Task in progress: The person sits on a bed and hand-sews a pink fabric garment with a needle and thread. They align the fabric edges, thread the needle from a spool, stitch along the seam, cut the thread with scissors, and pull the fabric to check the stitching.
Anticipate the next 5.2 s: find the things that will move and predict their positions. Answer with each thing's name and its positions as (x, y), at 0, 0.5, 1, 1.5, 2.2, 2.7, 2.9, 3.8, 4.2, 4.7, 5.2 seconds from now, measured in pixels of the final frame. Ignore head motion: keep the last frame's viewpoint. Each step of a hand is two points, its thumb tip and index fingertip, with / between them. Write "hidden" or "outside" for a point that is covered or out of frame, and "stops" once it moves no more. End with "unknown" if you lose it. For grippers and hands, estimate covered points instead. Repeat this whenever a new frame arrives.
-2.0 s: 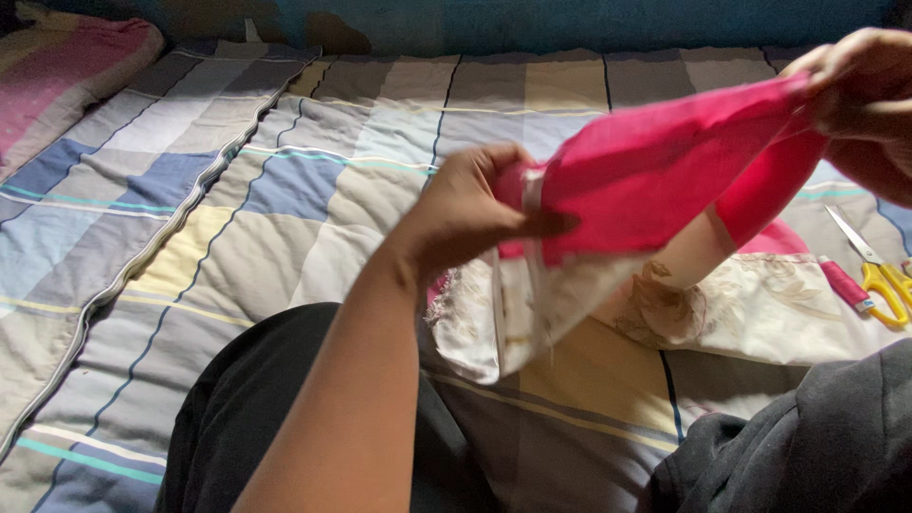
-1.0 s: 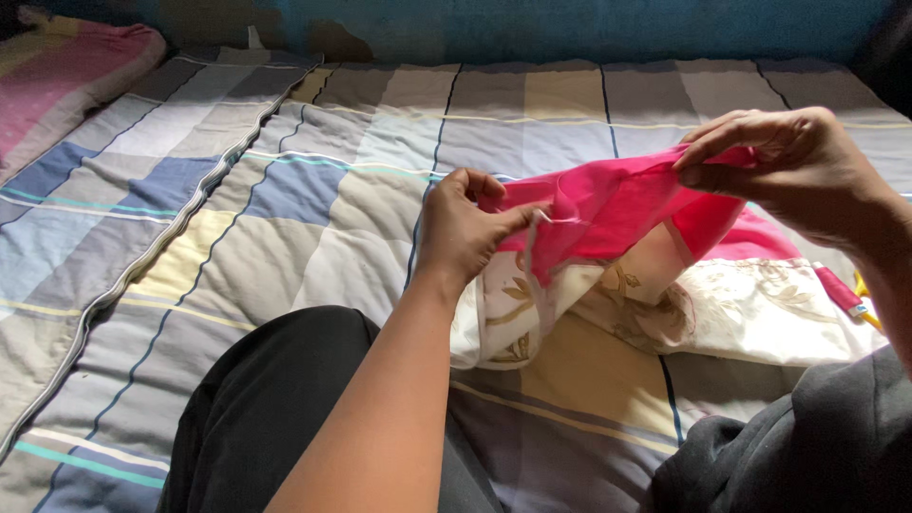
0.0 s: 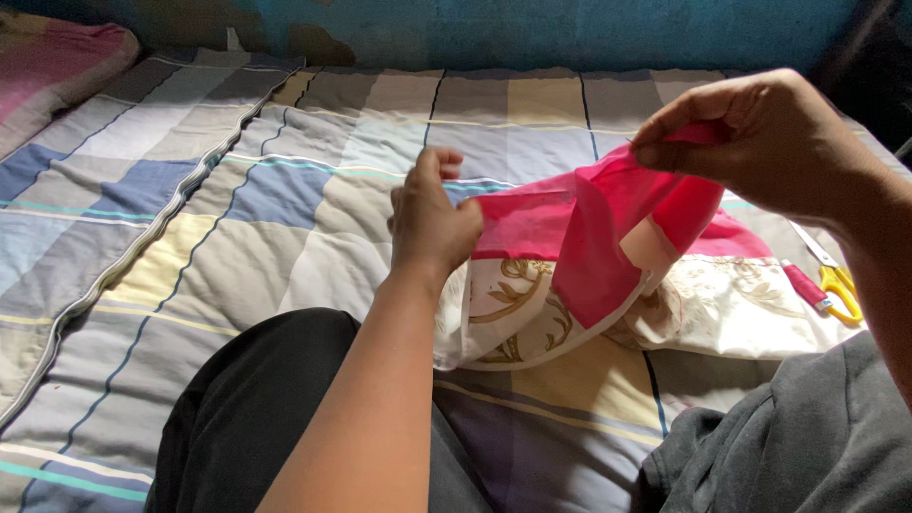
pink and cream floral fabric garment: (627, 264) (601, 257) (593, 232) (579, 244) (598, 275) (593, 275) (589, 274) (605, 271) (615, 277) (588, 265) (591, 248)
sewing needle with pink thread: hidden hidden hidden hidden (672, 164) hidden hidden (638, 153) (640, 197) (633, 160) (627, 125)
left hand: (468, 198)/(459, 157) (577, 191)/(572, 165) (508, 216)/(518, 157) (512, 245)/(510, 211) (511, 237)/(507, 235) (479, 256)/(481, 237) (520, 228)/(524, 182) (604, 204)/(575, 210) (579, 225)/(576, 228) (572, 231)/(576, 224) (564, 202)/(569, 191)
right hand: (652, 157)/(639, 148) (617, 140)/(606, 132) (670, 102)/(664, 95) (663, 123)/(655, 116) (693, 181)/(679, 178) (660, 192)/(649, 183) (639, 187)/(628, 180) (663, 182)/(648, 175) (651, 207)/(644, 209) (659, 88)/(652, 82) (625, 141)/(619, 148)

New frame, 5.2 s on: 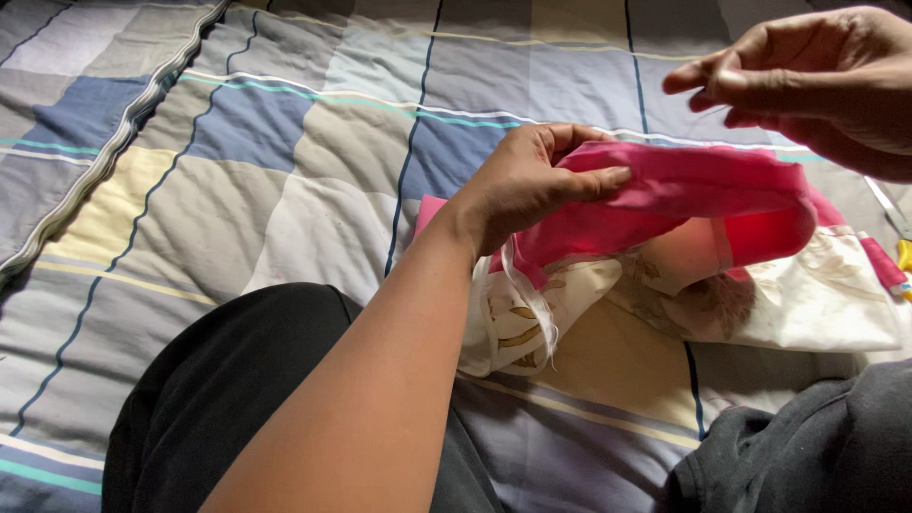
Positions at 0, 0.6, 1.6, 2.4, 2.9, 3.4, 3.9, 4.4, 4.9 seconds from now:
pink and cream floral fabric garment: (656, 242) (635, 232) (645, 230) (647, 227) (644, 230) (642, 228) (642, 232) (641, 229) (638, 223)
sewing needle with pink thread: (731, 60) (646, 165) (634, 168) (639, 157) (635, 161) (623, 157) (619, 160) (633, 157) (643, 144)
left hand: (627, 177)/(629, 157) (598, 154)/(597, 142) (602, 163)/(589, 138) (600, 156)/(581, 133) (603, 156)/(583, 133) (597, 156)/(574, 134) (597, 160)/(570, 139) (600, 158)/(587, 136) (604, 137)/(591, 115)
right hand: (724, 85)/(710, 95) (666, 159)/(656, 174) (652, 161)/(654, 179) (663, 146)/(656, 168) (653, 150)/(655, 172) (644, 151)/(648, 162) (650, 156)/(655, 169) (666, 145)/(661, 164) (680, 126)/(664, 145)

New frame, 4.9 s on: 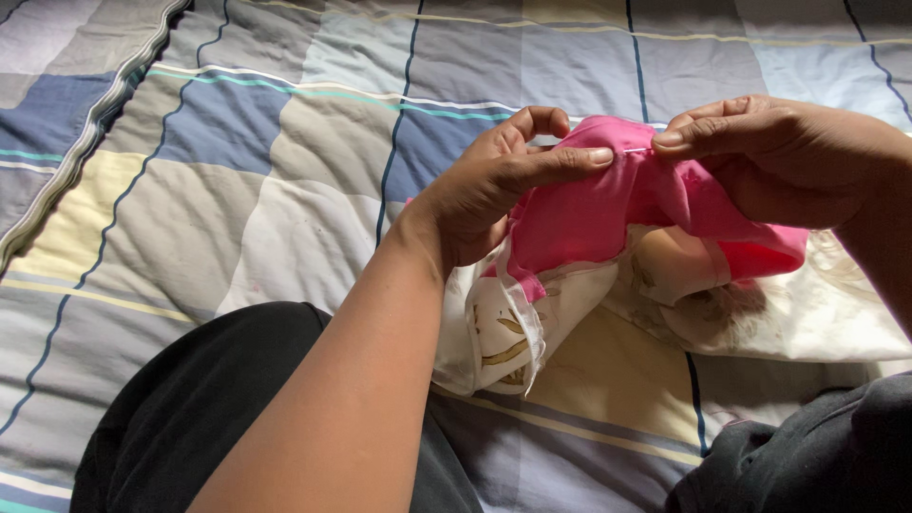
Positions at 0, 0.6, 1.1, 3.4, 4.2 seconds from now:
pink and cream floral fabric garment: (634, 242) (632, 243) (635, 246) (657, 246) (659, 245)
sewing needle with pink thread: (640, 150) (635, 138) (616, 139) outside outside
left hand: (594, 158)/(582, 125) (591, 144)/(577, 128) (599, 147)/(581, 137) (533, 160)/(504, 148) (434, 137)/(421, 128)
right hand: (681, 131)/(664, 151) (672, 125)/(645, 148) (653, 135)/(638, 159) outside (865, 113)/(871, 93)

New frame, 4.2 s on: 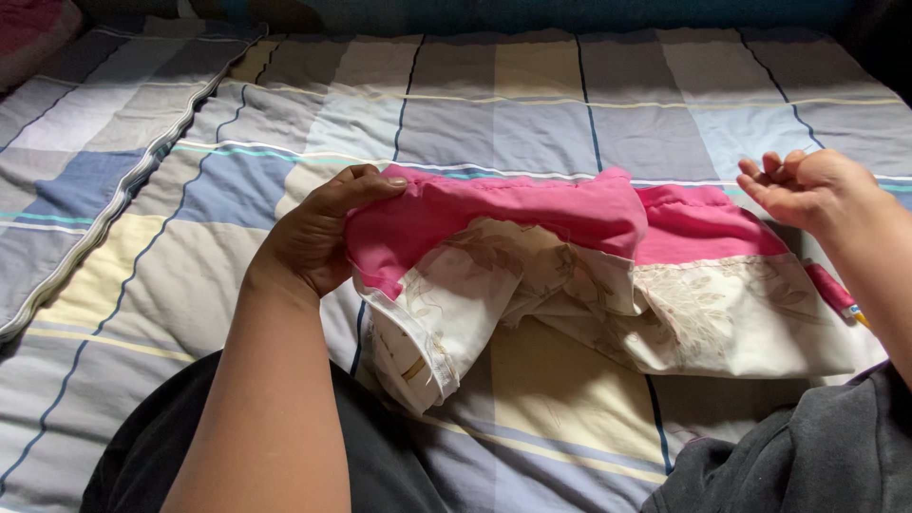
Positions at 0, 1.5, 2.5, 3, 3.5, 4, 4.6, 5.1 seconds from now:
sewing needle with pink thread: (801, 151) (596, 156) (578, 184) (573, 183) (564, 189) (551, 191) (559, 187) (565, 188)
left hand: (393, 183)/(386, 177) (531, 193)/(569, 174) (522, 189)/(522, 162) (520, 187)/(520, 159) (523, 193)/(518, 164) (524, 197)/(520, 168) (520, 199)/(517, 173) (521, 190)/(524, 170)
right hand: (762, 155)/(763, 139) (612, 158)/(605, 184) (599, 177)/(598, 196) (599, 178)/(605, 196) (588, 184)/(600, 194) (568, 192)/(584, 192) (587, 182)/(600, 201) (589, 174)/(589, 195)

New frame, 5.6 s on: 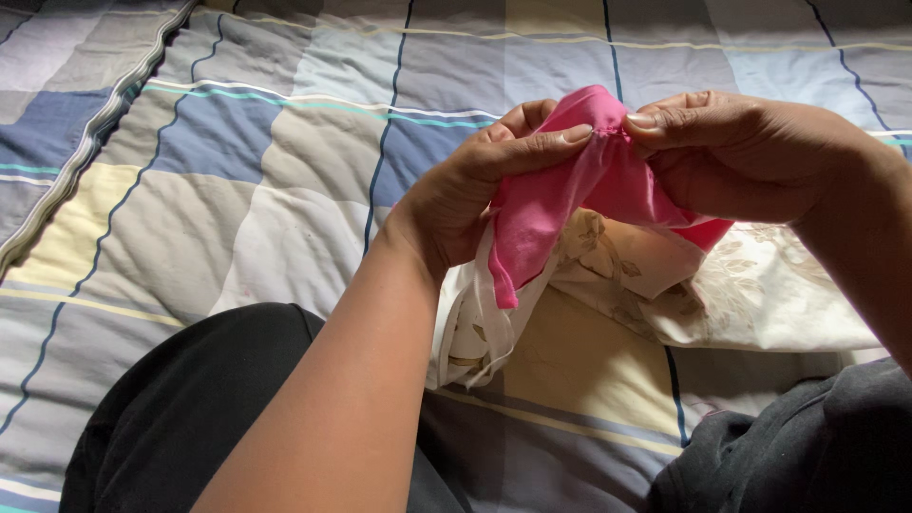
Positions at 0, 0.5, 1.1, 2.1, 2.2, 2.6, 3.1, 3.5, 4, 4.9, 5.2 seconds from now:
pink and cream floral fabric garment: (606, 228) (607, 230) (610, 242) (517, 238) (514, 238) (633, 229) (568, 260) (580, 269) (551, 273) (588, 223) (617, 251)
sewing needle with pink thread: (617, 130) (613, 126) (570, 148) (614, 134) (609, 158) (598, 443) (567, 170) (567, 161) (552, 231) hidden hidden
left hand: (568, 138)/(585, 112) (571, 138)/(585, 132) (557, 142)/(536, 140) (529, 135)/(505, 146) (522, 139)/(498, 149) (505, 134)/(472, 140) (530, 132)/(499, 141) (551, 142)/(516, 148) (539, 131)/(508, 141) (542, 134)/(523, 130) (546, 131)/(557, 135)
right hand: (638, 113)/(603, 144) (646, 115)/(627, 140) (581, 165)/(579, 132) (620, 170)/(586, 184) (619, 198)/(590, 203) (669, 463)/(685, 489) (574, 162)/(541, 185) (560, 168)/(546, 196) (569, 246)/(569, 266) (597, 312)/(607, 319) (648, 179)/(624, 175)

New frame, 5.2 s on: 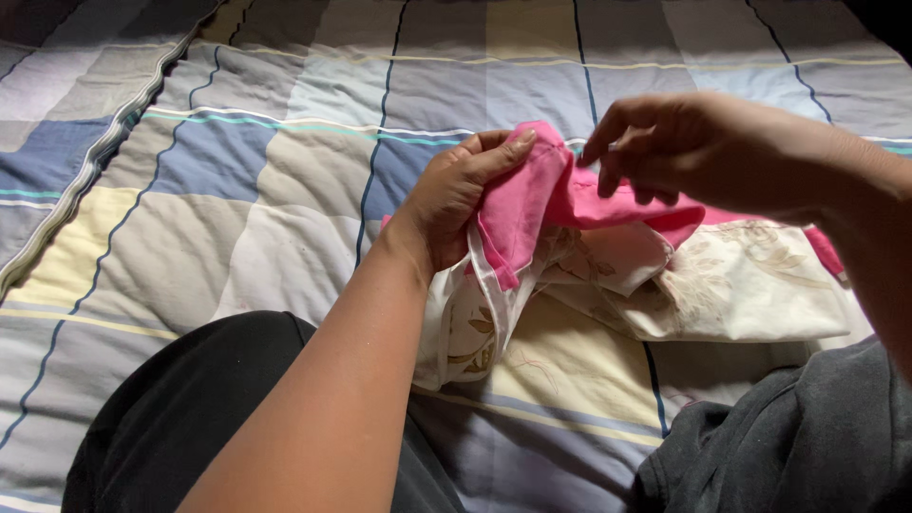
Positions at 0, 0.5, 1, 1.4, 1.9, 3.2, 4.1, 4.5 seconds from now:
sewing needle with pink thread: hidden (623, 147) (603, 172) (606, 150) (603, 155) (593, 159) (568, 158) (590, 160)
left hand: (522, 135)/(533, 141) (565, 161)/(574, 163) (560, 155)/(557, 144) (556, 150)/(547, 123) (553, 151)/(545, 120) (548, 157)/(535, 130) (554, 164)/(542, 143) (546, 151)/(532, 133)
right hand: (615, 175)/(595, 174) (648, 141)/(662, 161) (633, 163)/(632, 177) (637, 133)/(627, 153) (634, 138)/(624, 157) (628, 149)/(618, 166) (598, 147)/(589, 165) (628, 154)/(604, 167)

